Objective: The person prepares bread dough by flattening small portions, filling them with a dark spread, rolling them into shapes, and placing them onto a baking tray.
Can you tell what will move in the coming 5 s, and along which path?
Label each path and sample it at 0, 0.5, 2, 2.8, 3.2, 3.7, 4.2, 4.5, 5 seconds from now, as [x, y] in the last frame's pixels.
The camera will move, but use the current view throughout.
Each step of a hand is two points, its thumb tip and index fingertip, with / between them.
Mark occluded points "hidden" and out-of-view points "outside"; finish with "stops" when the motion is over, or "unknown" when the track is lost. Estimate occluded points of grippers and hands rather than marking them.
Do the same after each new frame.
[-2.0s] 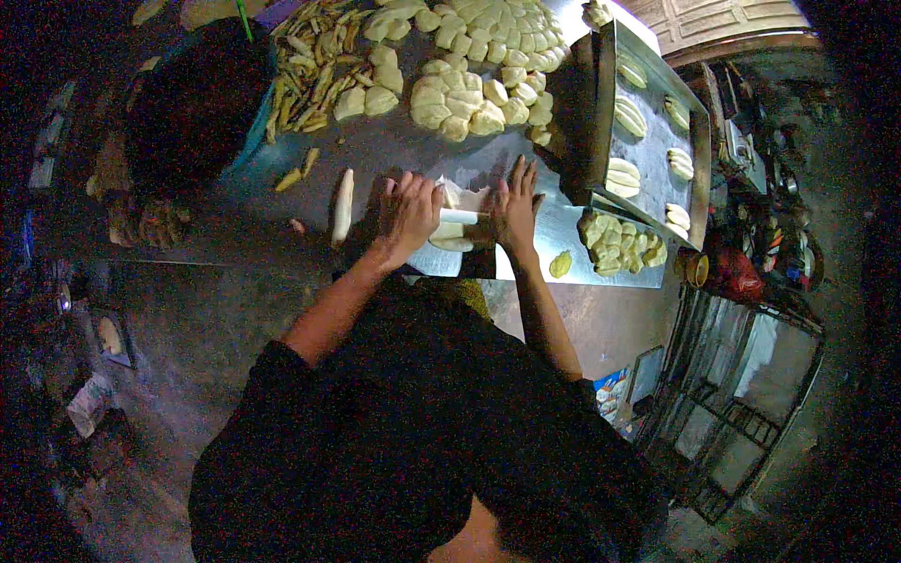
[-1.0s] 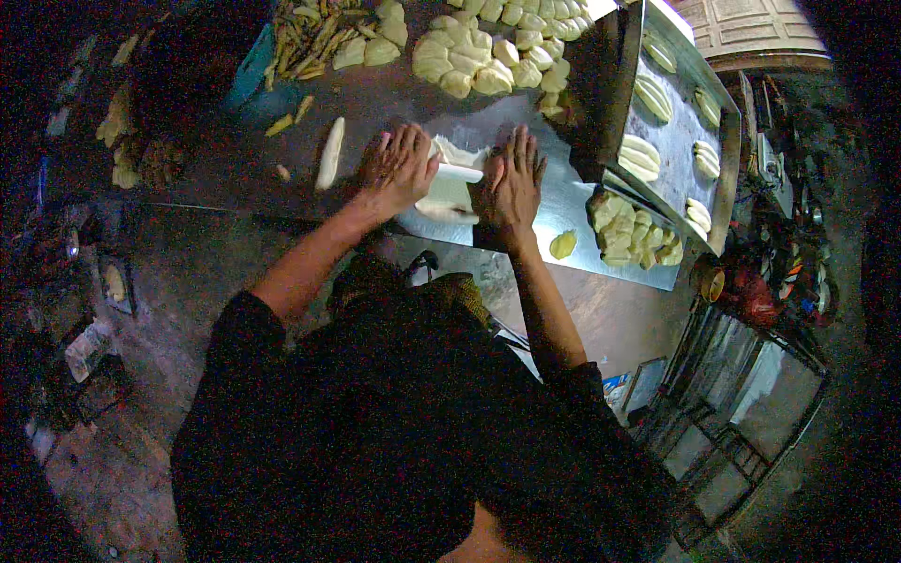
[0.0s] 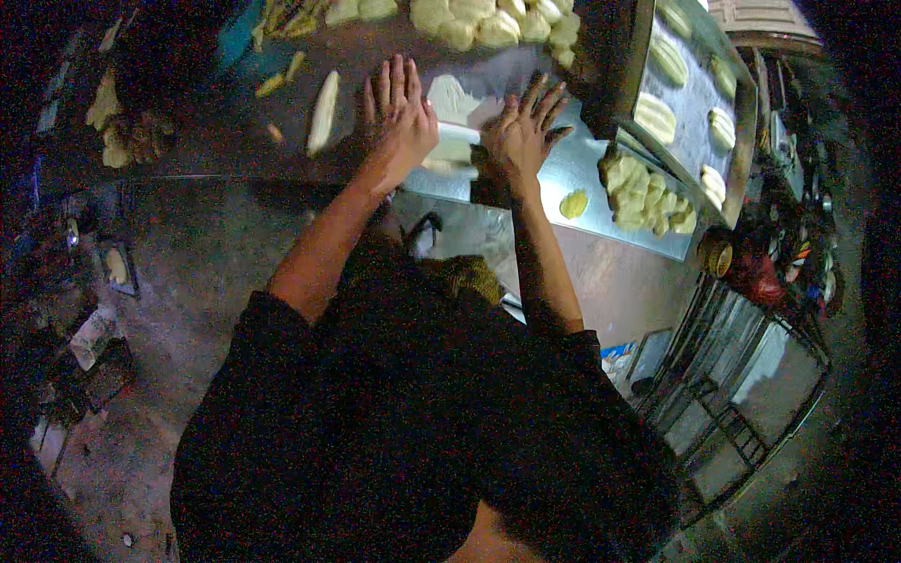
white rolling pin: [459, 134] [461, 140] [563, 13] stops
filled dough piece: [456, 120] [456, 120] [461, 106] [463, 66] [330, 111] stops
left hand: [430, 96]/[410, 60] [431, 146]/[417, 114] [434, 92]/[434, 54] [456, 74]/[450, 70] [331, 146]/[304, 132] [304, 138]/[286, 135] [374, 153]/[358, 130] [382, 123]/[380, 110] [494, 138]/[511, 106]
right hand: [510, 100]/[544, 75] [505, 136]/[522, 104] [481, 76]/[507, 47] [486, 79]/[483, 65] [362, 83]/[347, 75] [452, 177]/[448, 152] [527, 208]/[558, 176] [448, 169]/[460, 124] [540, 198]/[543, 173]

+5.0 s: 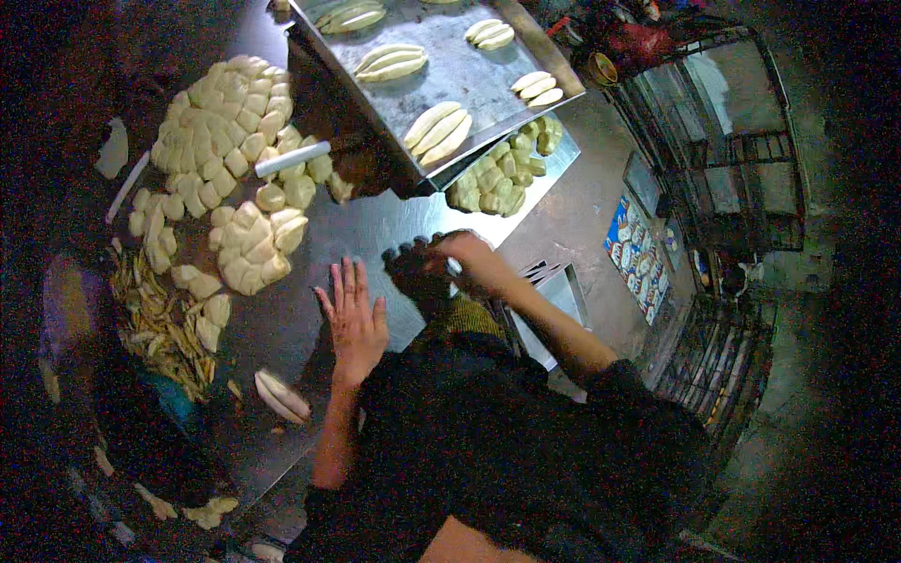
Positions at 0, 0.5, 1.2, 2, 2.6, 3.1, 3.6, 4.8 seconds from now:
filled dough piece: hidden hidden [569, 249] [185, 335] [189, 434] [209, 518] [521, 387] [287, 430]
banana slice: hidden hidden hidden hidden hidden [237, 507] [505, 380] hidden
left hand: [375, 294]/[357, 262] [363, 279]/[352, 259] [563, 261]/[534, 240] [215, 282]/[191, 278] [224, 262]/[215, 258] [248, 516]/[240, 517] [397, 434]/[440, 354] [332, 427]/[267, 390]
right hand: [446, 275]/[428, 258] [518, 140]/[518, 140] [555, 230]/[539, 201] [179, 319]/[164, 266] [201, 417]/[197, 417] [181, 486]/[168, 488] [532, 329]/[493, 328] [321, 422]/[284, 399]

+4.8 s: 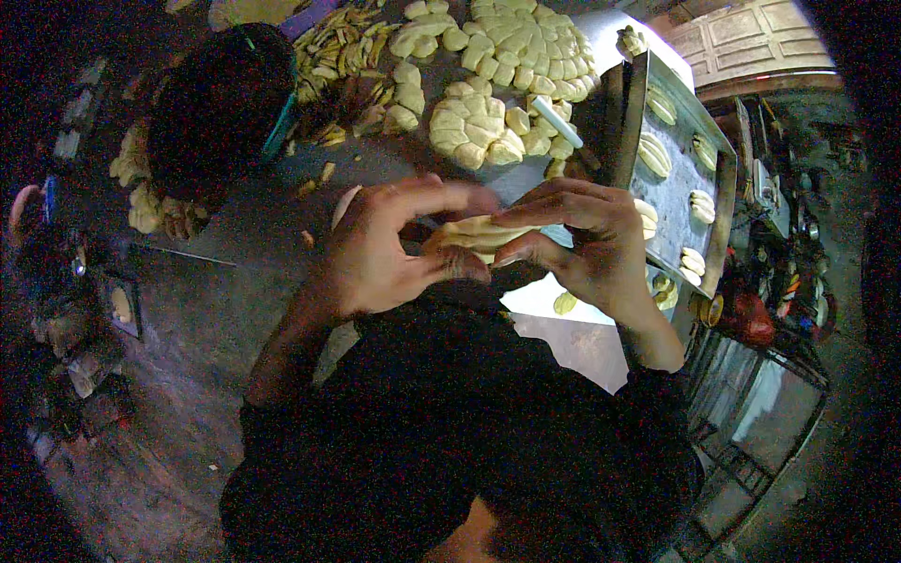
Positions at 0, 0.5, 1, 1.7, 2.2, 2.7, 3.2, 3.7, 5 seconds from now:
white rolling pin: [558, 122] [558, 122] [558, 122] [558, 122] [553, 113] [507, 187] [456, 238] [469, 205] [471, 261]
filled dough piece: [479, 236] [470, 266] [471, 250] [478, 236] [478, 236] [462, 226] [470, 236] stops
left hand: [479, 277]/[477, 200] [468, 267]/[470, 255] [467, 235]/[440, 187] [442, 203]/[399, 170] [459, 198]/[423, 149] [447, 199]/[401, 163] [442, 232]/[438, 212] [455, 208]/[444, 187] [443, 242]/[431, 209]
right hand: [499, 263]/[500, 219] [489, 272]/[493, 265] [482, 242]/[515, 224] [527, 179]/[549, 162] [532, 150]/[553, 147] [478, 218]/[511, 208] [480, 243]/[474, 226] [488, 158]/[508, 124] [505, 231]/[527, 199]

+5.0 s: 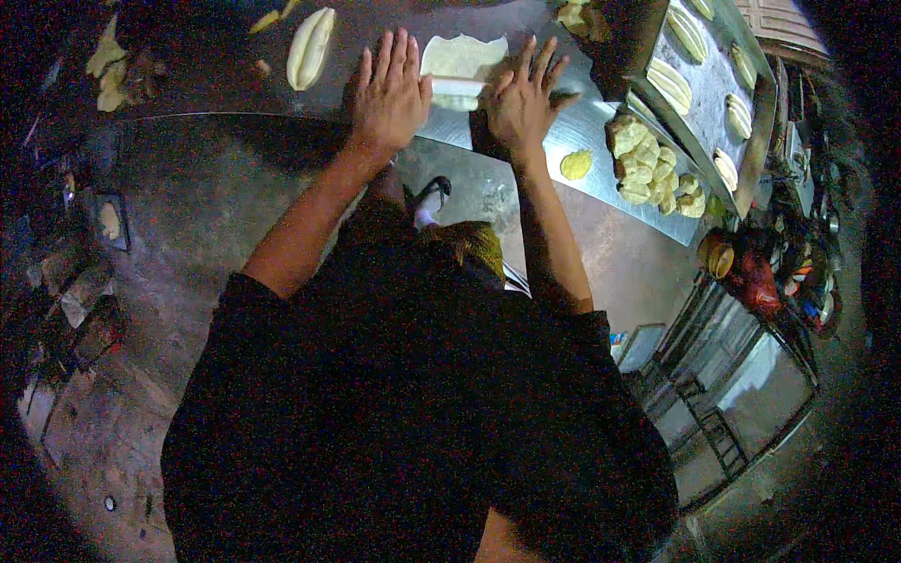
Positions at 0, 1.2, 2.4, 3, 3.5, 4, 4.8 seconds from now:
white rolling pin: [458, 87] [462, 80] [472, 26] outside outside stops
filled dough piece: [462, 68] [462, 68] [462, 68] [473, 72] [462, 55] outside [338, 60]
left hand: [428, 77]/[415, 39] [445, 47]/[434, 39] outside [437, 98]/[429, 70] [430, 91]/[431, 66] [466, 6]/outside [323, 85]/[290, 69]
right hand: [505, 73]/[534, 38] [513, 42]/[542, 19] outside [552, 19]/outside [459, 103]/[469, 74] outside [342, 38]/[333, 40]

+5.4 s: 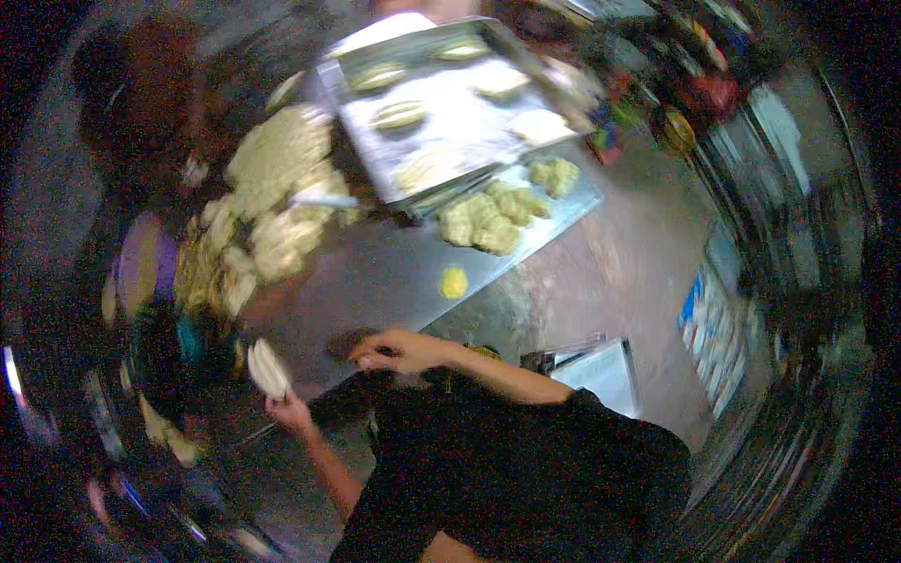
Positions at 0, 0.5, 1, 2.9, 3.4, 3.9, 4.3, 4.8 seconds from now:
filled dough piece: [269, 369] [269, 369] [269, 369] [269, 369] [267, 359] [277, 375] [251, 237] [460, 136]
rolled dough log: [260, 373] [260, 373] [260, 373] [260, 373] [253, 371] [268, 383] [266, 244] [466, 147]
filled dough piece: [277, 365] [277, 365] [277, 365] [277, 365] [278, 354] [293, 364] [267, 222] [457, 126]
metal baking tray: [597, 377] [597, 377] [599, 388] [435, 94] [437, 81] stops
left hand: [282, 388]/[266, 393] [380, 333]/[368, 323] [383, 364]/[372, 360] [376, 241]/[370, 232] [266, 377]/[264, 370] [297, 379]/[288, 376] [289, 298]/[265, 276] [346, 262]/[346, 246]
right hand: [369, 364]/[358, 357] [552, 385]/[539, 382] [548, 394]/[543, 395] [533, 134]/[527, 133] [274, 342]/[269, 343] [279, 358]/[271, 354] [311, 209]/[304, 200] [494, 102]/[513, 86]

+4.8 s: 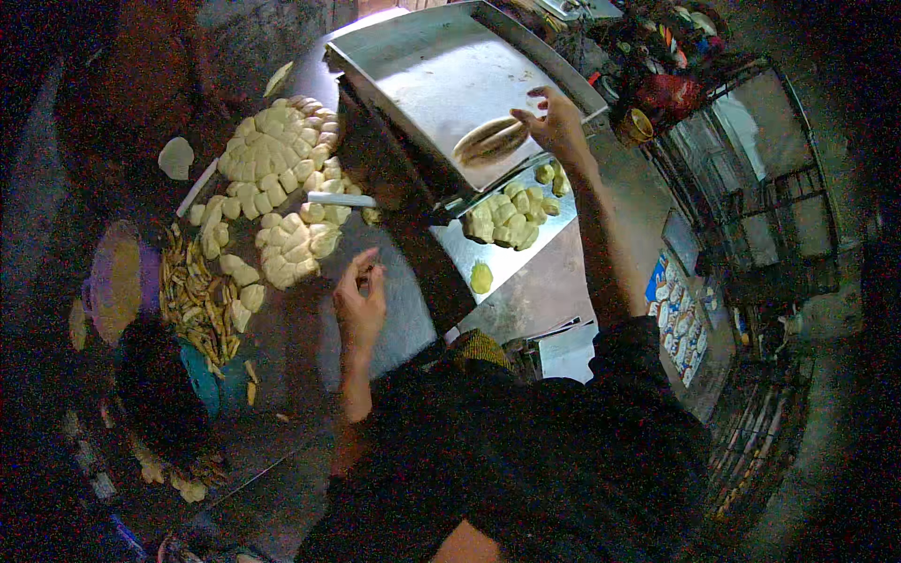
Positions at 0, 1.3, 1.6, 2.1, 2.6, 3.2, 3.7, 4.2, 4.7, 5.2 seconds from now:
filled dough piece: [487, 131] [475, 146] stops
pale dough lump: hidden hidden hidden [276, 297] [344, 352] [396, 340] [246, 329] [259, 356] [394, 292] [309, 281]
left hand: [378, 265]/[376, 248] [289, 397]/[279, 392] [278, 368]/[271, 361] [281, 317]/[257, 312] [318, 337]/[326, 314] [389, 313]/[351, 273] [246, 337]/[223, 330] [261, 379]/[258, 321] [237, 329]/[227, 313] [231, 339]/[239, 326]
right hand: [518, 110]/[534, 96] [362, 319]/[336, 287] [281, 284]/[274, 273] [280, 290]/[267, 270] [466, 260]/[458, 244] [368, 331]/[342, 277] [230, 320]/[222, 302] [245, 353]/[243, 324] [401, 271]/[384, 259] [299, 252]/[287, 262]

